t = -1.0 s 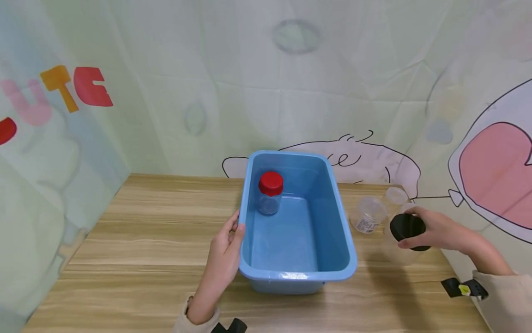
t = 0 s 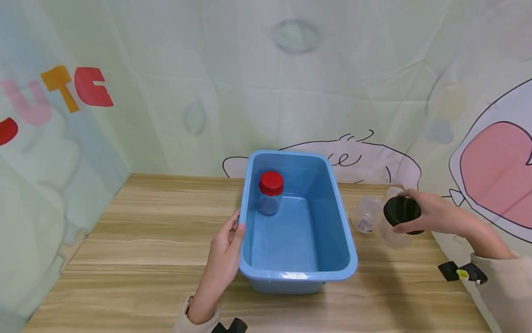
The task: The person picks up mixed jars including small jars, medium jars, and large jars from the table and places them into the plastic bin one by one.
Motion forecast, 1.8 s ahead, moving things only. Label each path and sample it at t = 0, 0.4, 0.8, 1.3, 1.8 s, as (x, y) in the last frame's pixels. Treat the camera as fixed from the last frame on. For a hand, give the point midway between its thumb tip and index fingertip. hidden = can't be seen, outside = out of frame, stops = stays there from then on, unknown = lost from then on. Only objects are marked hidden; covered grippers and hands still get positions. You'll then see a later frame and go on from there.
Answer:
clear jar with black lid: (399, 222) (399, 213) (397, 206) (393, 195) (383, 189)
right hand: (382, 211) (382, 202) (382, 195) (377, 184) (366, 178)

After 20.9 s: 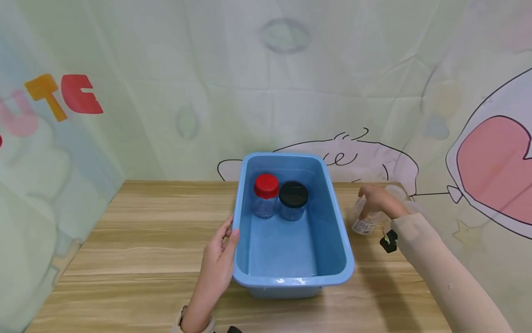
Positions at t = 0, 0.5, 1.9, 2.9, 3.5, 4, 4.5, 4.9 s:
clear jar with barcode label: (366, 216) (365, 215) (365, 216) (367, 214) (369, 211) (374, 209) (376, 206) (380, 203)
right hand: (348, 206) (347, 206) (346, 209) (348, 206) (350, 202) (353, 200) (354, 197) (357, 194)

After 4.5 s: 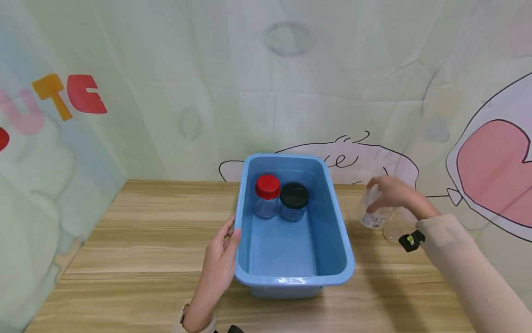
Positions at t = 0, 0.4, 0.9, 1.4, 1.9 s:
clear jar with barcode label: (377, 207) (380, 204) (383, 199) (385, 195) (386, 190)
right hand: (355, 198) (358, 196) (363, 189) (364, 185) (364, 180)

